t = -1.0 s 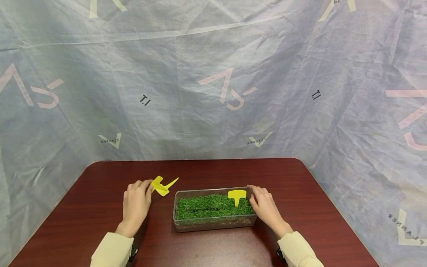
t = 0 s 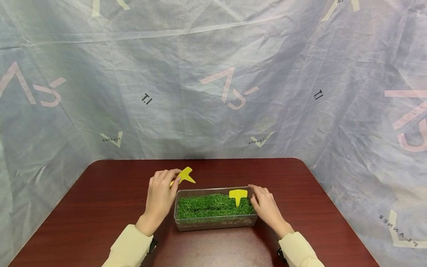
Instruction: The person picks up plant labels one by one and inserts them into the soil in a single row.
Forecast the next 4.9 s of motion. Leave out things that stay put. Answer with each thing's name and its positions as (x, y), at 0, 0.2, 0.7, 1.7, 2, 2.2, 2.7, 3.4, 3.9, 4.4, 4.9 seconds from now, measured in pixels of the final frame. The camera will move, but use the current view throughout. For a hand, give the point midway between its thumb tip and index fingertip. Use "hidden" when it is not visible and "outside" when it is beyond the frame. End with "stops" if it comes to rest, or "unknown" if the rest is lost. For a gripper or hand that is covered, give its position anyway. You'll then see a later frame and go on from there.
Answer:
yellow T-shaped plant label: (186, 175) (193, 178) (206, 186) (216, 196) stops
left hand: (181, 176) (189, 179) (203, 186) (214, 194) stops

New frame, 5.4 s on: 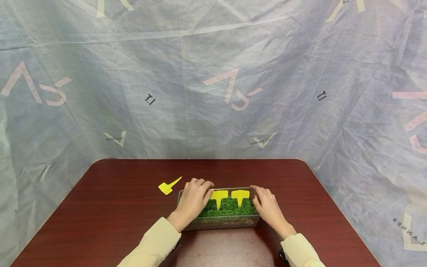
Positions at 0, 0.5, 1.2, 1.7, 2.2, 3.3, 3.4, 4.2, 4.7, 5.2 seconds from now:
left hand: (214, 190) (200, 186) (178, 184) (170, 185) (167, 186) (164, 188) (163, 188) (165, 187) (165, 188) (163, 185)

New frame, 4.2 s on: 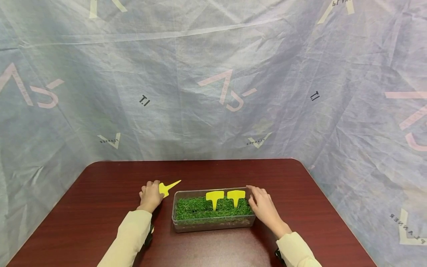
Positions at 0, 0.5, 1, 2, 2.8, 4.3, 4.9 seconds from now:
yellow T-shaped plant label: (165, 189) (164, 189) (164, 188) (166, 179) (178, 174) (194, 196) (195, 197)
left hand: (161, 189) (160, 190) (159, 186) (163, 178) (175, 172) (195, 193) (196, 195)

